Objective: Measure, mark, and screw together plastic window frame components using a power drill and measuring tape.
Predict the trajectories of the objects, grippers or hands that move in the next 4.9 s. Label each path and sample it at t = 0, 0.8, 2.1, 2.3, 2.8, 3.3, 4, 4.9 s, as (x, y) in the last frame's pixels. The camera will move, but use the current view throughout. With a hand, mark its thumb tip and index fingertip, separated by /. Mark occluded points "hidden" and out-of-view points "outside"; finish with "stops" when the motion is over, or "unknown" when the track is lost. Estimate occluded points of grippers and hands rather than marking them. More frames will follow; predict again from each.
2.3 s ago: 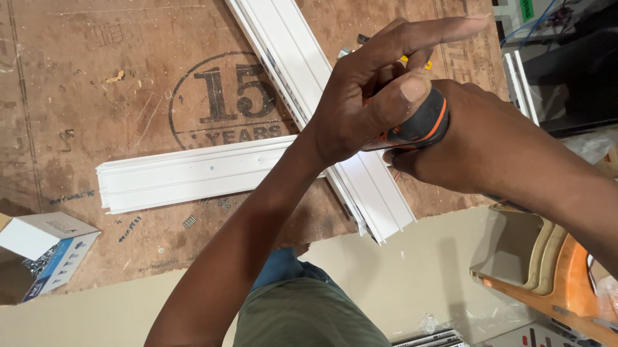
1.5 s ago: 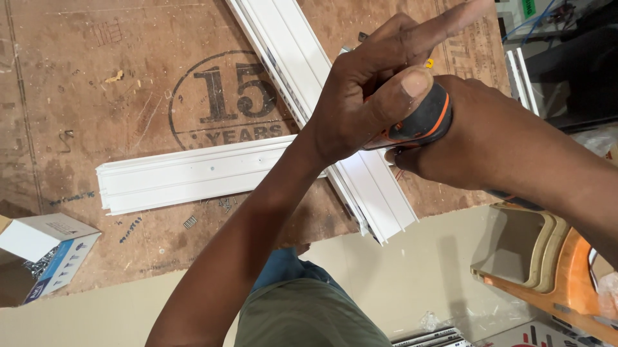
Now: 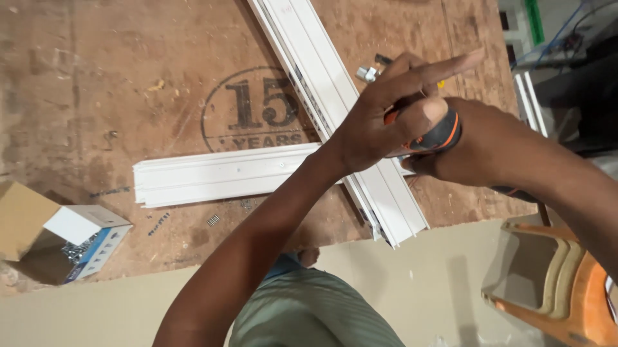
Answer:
orange and black cordless drill: (435, 130) (458, 141) (474, 134) (474, 134) (466, 134) (467, 128) (432, 108) (406, 91)
small metal screw: hidden hidden hidden hidden (305, 144) (332, 114) (339, 107) (340, 112)
left hand: (427, 115)/(452, 69) (195, 214)/(189, 200) (248, 216)/(245, 205) (256, 219)/(260, 205) (319, 147)/(319, 137) (338, 118)/(341, 88) stops
right hand: (409, 170)/(411, 144) (451, 165)/(474, 114) (423, 158)/(436, 131) (415, 156)/(427, 128) (451, 170)/(479, 122) (459, 155)/(483, 111) (411, 146)/(412, 93) (397, 128)/(389, 86)

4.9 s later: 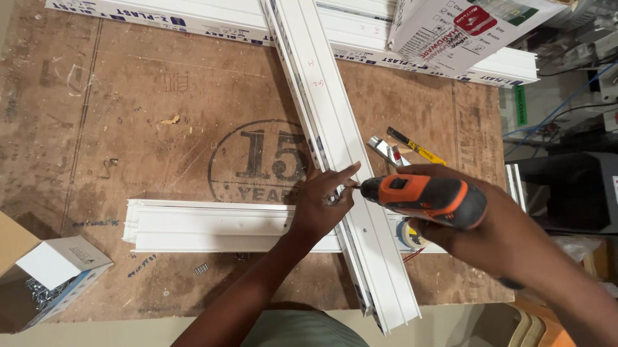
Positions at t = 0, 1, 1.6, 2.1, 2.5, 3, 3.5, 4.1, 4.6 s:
orange and black cordless drill: (430, 200) (433, 177) (435, 181) (431, 177) (440, 173) (432, 174) (428, 175) (423, 175) (422, 176)
left hand: (349, 195)/(358, 163) (349, 171)/(359, 144) (351, 168)/(354, 138) (366, 161)/(374, 133) (445, 181)/(464, 123) (439, 181)/(453, 152) (431, 179)/(451, 151) (428, 180)/(449, 153) (427, 182)/(446, 155)
right hand: (412, 225)/(407, 180) (408, 211)/(393, 176) (409, 213)/(399, 183) (408, 210)/(396, 181) (407, 211)/(414, 189) (407, 214)/(409, 197) (412, 218)/(409, 200) (411, 217)/(409, 197) (409, 217)/(409, 193)

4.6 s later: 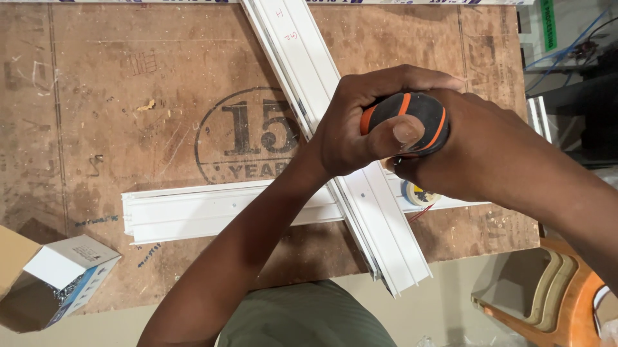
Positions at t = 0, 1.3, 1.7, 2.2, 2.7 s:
orange and black cordless drill: (410, 123) (445, 123) (482, 165) (460, 169) (469, 177)
left hand: (413, 131)/(443, 94) (333, 139)/(331, 91) (296, 181)/(285, 151) (295, 175)/(286, 149) (226, 150)/(236, 118)
right hand: (402, 173)/(404, 145) (417, 179)/(410, 130) (484, 198)/(499, 134) (453, 201)/(492, 151) (419, 230)/(452, 187)

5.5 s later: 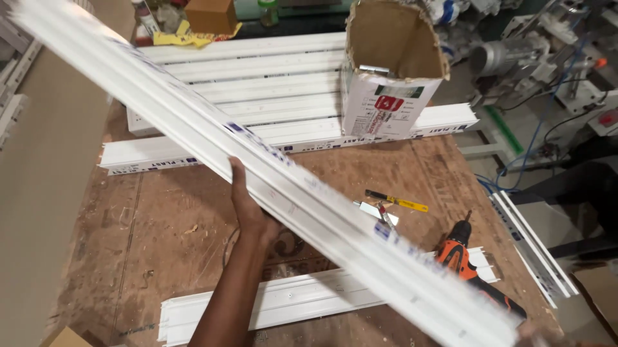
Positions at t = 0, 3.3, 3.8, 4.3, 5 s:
long white plastic frame profile: (266, 178) (286, 171) stops
short galvanized metal channel: (377, 213) (377, 213) (377, 213) (363, 217) (368, 300)
left hand: (234, 163)/(252, 158) (224, 201)/(245, 197) (222, 243)/(239, 235) (245, 249)/(251, 242) (363, 313)/(359, 294)
right hand: (530, 332)/(573, 303) (385, 297)/(400, 274) (373, 214)/(371, 194) (364, 238)/(369, 206) (390, 336)/(397, 299)

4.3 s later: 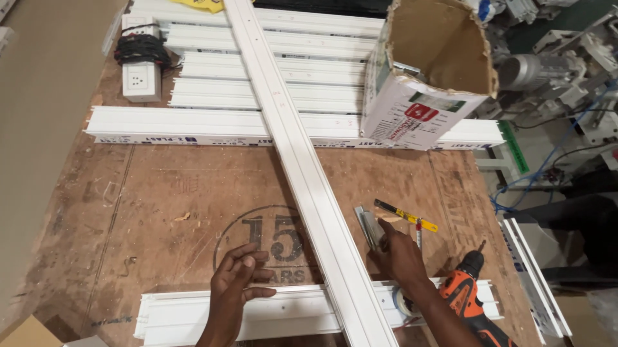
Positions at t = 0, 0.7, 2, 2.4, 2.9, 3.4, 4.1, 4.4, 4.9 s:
short galvanized metal channel: (373, 231) outside outside outside outside outside outside outside outside
left hand: (250, 257)/(256, 246) (369, 342)/(364, 317) outside outside outside outside outside outside outside
right hand: (372, 254)/(380, 220) outside/(401, 324) outside outside outside outside outside outside outside

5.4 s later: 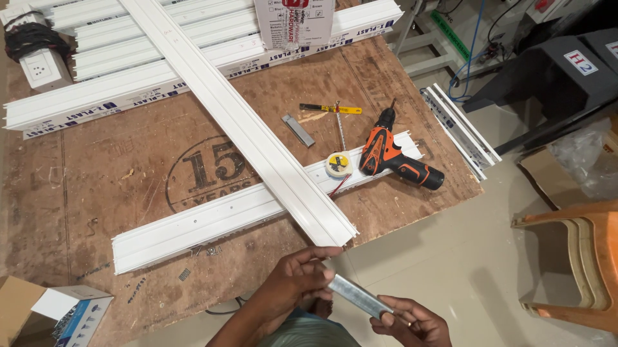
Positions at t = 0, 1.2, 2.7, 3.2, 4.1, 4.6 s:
short galvanized metal channel: (357, 294) (357, 281) (339, 274) (339, 274) (365, 268) (364, 262)
left hand: (332, 276)/(341, 257) (324, 270)/(323, 256) (309, 267)/(309, 253) (309, 268)/(308, 253) (307, 250)/(301, 235) (312, 242)/(290, 216)
right hand: (386, 314)/(382, 301) (400, 304)/(381, 289) (403, 227)/(389, 233) (410, 243)/(405, 254) (389, 290)/(384, 285) (384, 280)/(377, 273)

